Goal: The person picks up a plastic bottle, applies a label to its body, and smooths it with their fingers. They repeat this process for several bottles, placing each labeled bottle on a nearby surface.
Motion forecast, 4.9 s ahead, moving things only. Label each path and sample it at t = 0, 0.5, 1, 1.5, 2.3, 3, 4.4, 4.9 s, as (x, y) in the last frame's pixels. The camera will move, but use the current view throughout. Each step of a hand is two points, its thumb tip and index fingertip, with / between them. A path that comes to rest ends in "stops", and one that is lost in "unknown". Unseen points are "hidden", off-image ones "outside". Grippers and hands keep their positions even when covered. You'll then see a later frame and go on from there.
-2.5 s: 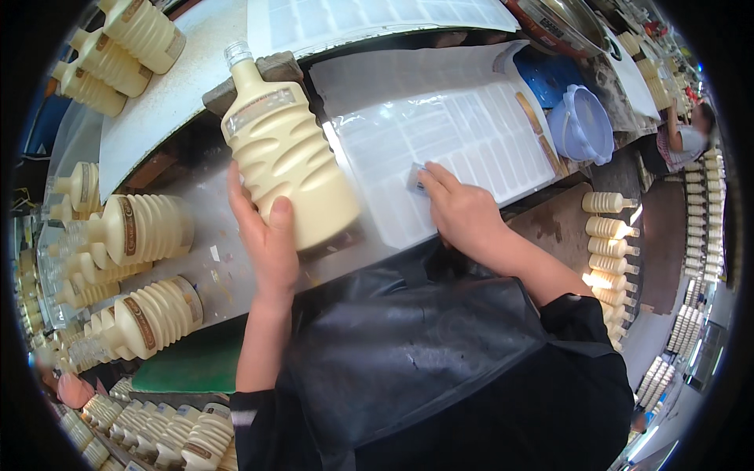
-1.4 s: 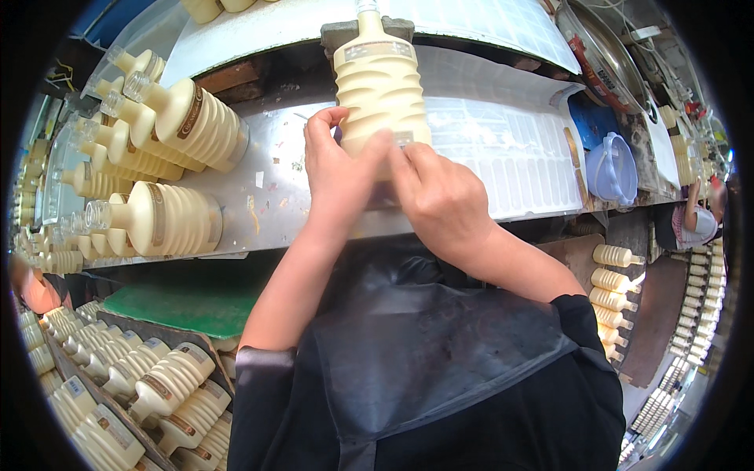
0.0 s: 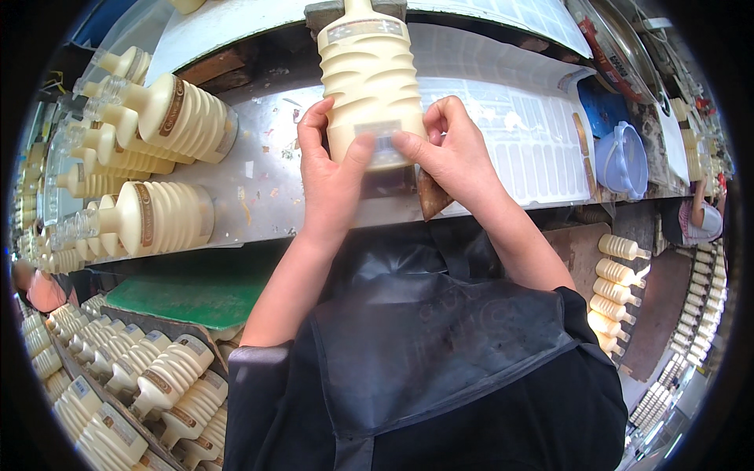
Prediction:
brown scraper card: (432, 197) (432, 197) (437, 195) (434, 196) (433, 200) (432, 190) (431, 191) (390, 106)
left hand: (370, 133)/(330, 99) (367, 136)/(327, 99) (372, 141)/(330, 98) (378, 142)/(331, 102) (373, 145)/(332, 100) (366, 140)/(329, 100) (384, 153)/(329, 105) (380, 157)/(330, 105)
right hand: (393, 138)/(428, 127) (396, 137)/(429, 127) (397, 134)/(429, 125) (396, 135)/(431, 128) (393, 149)/(431, 121) (394, 128)/(428, 123) (394, 129)/(430, 126) (410, 119)/(397, 91)

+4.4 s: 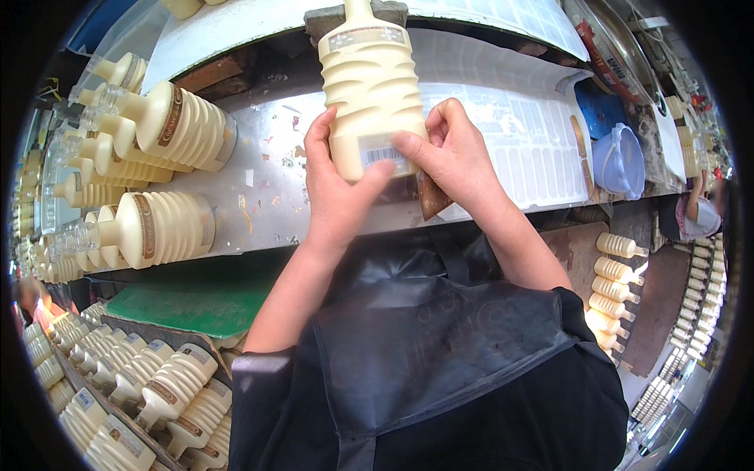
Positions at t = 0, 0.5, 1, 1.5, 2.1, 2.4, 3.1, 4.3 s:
brown scraper card: (432, 198) (393, 116) (400, 147) (433, 134) (385, 146) (403, 150) (434, 157) (413, 114)
left hand: (386, 161)/(330, 112) (382, 165)/(331, 113) (367, 150)/(327, 117) (366, 137)/(322, 112) (349, 128)/(329, 113) (323, 125)/(331, 108) (371, 138)/(325, 111) (367, 175)/(321, 123)
right hand: (395, 137)/(431, 133) (412, 128)/(401, 101) (405, 158)/(407, 123) (439, 137)/(447, 107) (396, 194)/(380, 171) (364, 220)/(349, 212) (442, 142)/(456, 127) (430, 135)/(426, 112)

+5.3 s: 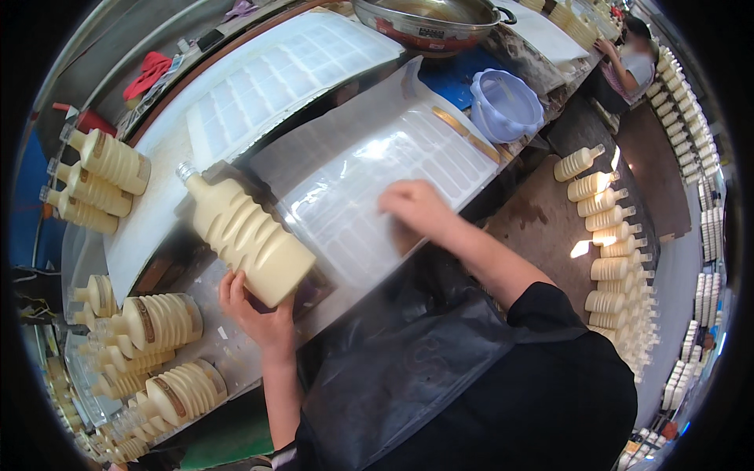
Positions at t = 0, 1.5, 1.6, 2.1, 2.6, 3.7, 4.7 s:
brown scraper card: (404, 235) (483, 233) (481, 230) (371, 231) (284, 215) (286, 226) (284, 214)
gold label strip: (451, 122) (443, 197) (443, 195) (320, 213) (225, 207) stops
left hand: (291, 283)/(240, 269) (294, 282)/(237, 268) (294, 282)/(238, 269) (247, 256)/(208, 238) (204, 214)/(210, 215) stops
right hand: (386, 204)/(381, 214) (462, 198)/(472, 214) (465, 193)/(470, 211) (320, 200)/(331, 203) (236, 188)/(248, 193) (229, 196)/(245, 186) (233, 175)/(240, 180)

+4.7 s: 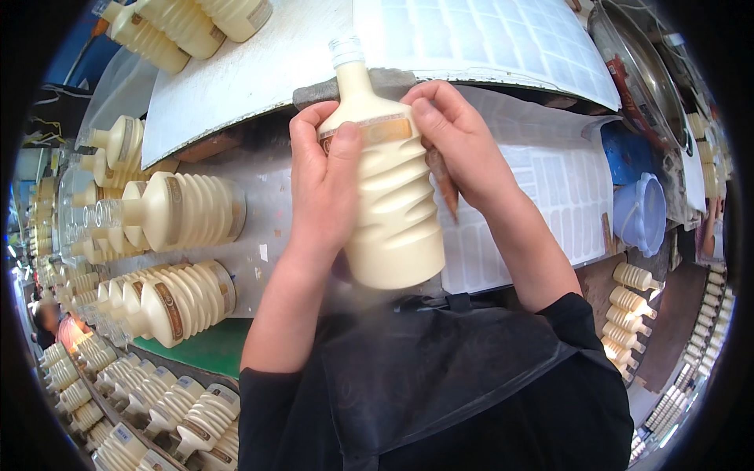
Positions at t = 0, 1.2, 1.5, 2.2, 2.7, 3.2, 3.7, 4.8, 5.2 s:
cream ribbed bottle: (384, 185) (377, 188) (382, 186) (391, 183) (391, 183) (397, 180) (403, 177) (384, 188) (384, 187)
brown scraper card: (444, 185) (445, 197) (450, 194) (458, 191) (455, 193) (479, 190) (474, 196) (446, 198) (445, 199)
gold label strip: (377, 131) (369, 136) (377, 135) (395, 136) (395, 135) (399, 131) (403, 131) (374, 135) (373, 137)
left hand: (349, 123)/(336, 109) (326, 130)/(351, 116) (316, 137)/(345, 122) (360, 136)/(352, 123) (361, 137)/(351, 121) (397, 177)/(349, 129) (405, 181)/(341, 132) (322, 124)/(349, 118) (315, 125)/(347, 118)
right hand: (411, 96)/(406, 102) (399, 120)/(394, 112) (410, 114)/(401, 109) (412, 120)/(410, 109) (410, 119)/(411, 109) (457, 104)/(428, 112) (454, 108)/(418, 122) (405, 114)/(402, 112) (402, 118)/(399, 114)

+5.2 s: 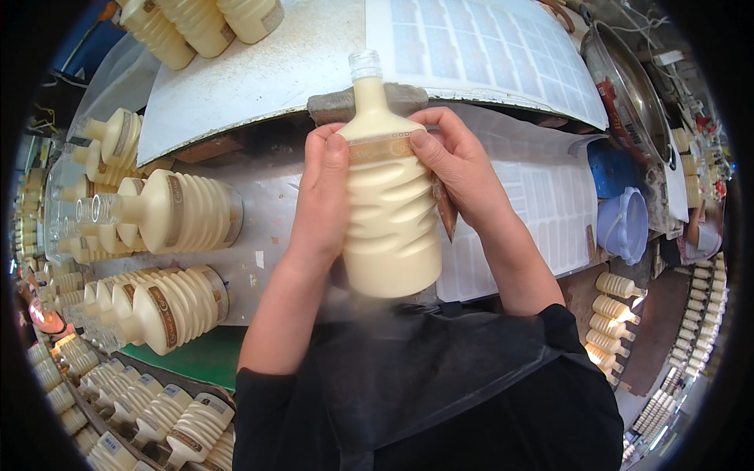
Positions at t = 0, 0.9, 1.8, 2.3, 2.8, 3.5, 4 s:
brown scraper card: (445, 211) (448, 193) (435, 164) (423, 139) (433, 107) (396, 96) (414, 100)
gold label strip: (379, 148) (379, 145) (365, 150) (360, 151) (375, 147) stops
left hand: (325, 133)/(354, 129) (326, 132)/(352, 123) (321, 132)/(349, 125) (331, 178)/(321, 130) (379, 212)/(327, 143) (416, 211)/(346, 150) (377, 155)/(341, 128)
right hand: (410, 133)/(404, 128) (435, 108)/(411, 123) (415, 180)/(407, 159) (400, 153)/(398, 120) (438, 111)/(445, 81) (398, 90)/(400, 47) (427, 99)/(424, 61)

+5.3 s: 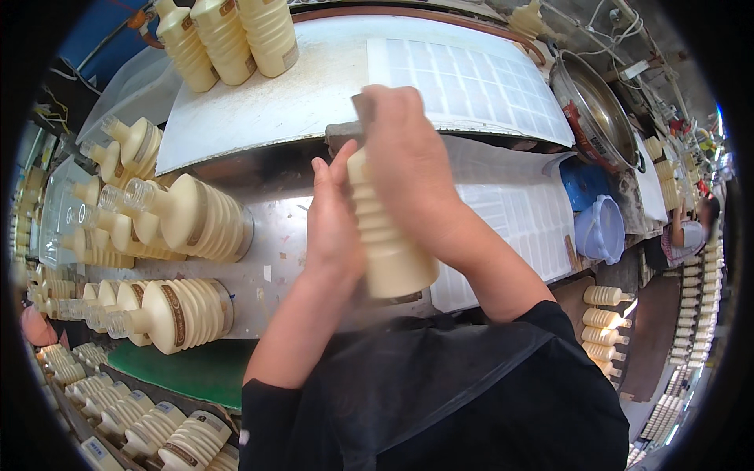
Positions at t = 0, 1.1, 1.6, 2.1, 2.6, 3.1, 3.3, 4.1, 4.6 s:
cream ribbed bottle: (383, 218) (369, 216) (372, 212) (373, 212) (369, 209) (365, 209) (364, 207) (391, 213) (390, 216)
brown scraper card: (364, 114) (443, 235) (492, 222) (524, 212) (525, 227) (497, 302) (515, 267) (502, 309) (486, 351)
gold label strip: hidden (359, 168) (361, 166) (360, 168) (358, 161) (354, 158) (353, 155) (389, 167) (385, 168)
small translucent label with yellow mark: hidden hidden hidden (552, 169) (552, 170) (541, 176) (541, 176) (519, 273) (461, 301)
left hand: (314, 158)/(359, 144) (318, 165)/(336, 152) (356, 239)/(319, 193) (354, 240)/(317, 197) (348, 234)/(317, 193) (345, 230)/(315, 190) (345, 226)/(316, 189) (398, 268)/(360, 228) (447, 295)/(446, 282)
right hand: (364, 116)/(366, 112) (442, 192)/(438, 187) (479, 200)/(479, 196) (538, 188)/(536, 179) (540, 202)/(535, 188) (511, 263)/(510, 247) (529, 235)/(526, 217) (512, 294)/(512, 283) (474, 301)/(452, 281)

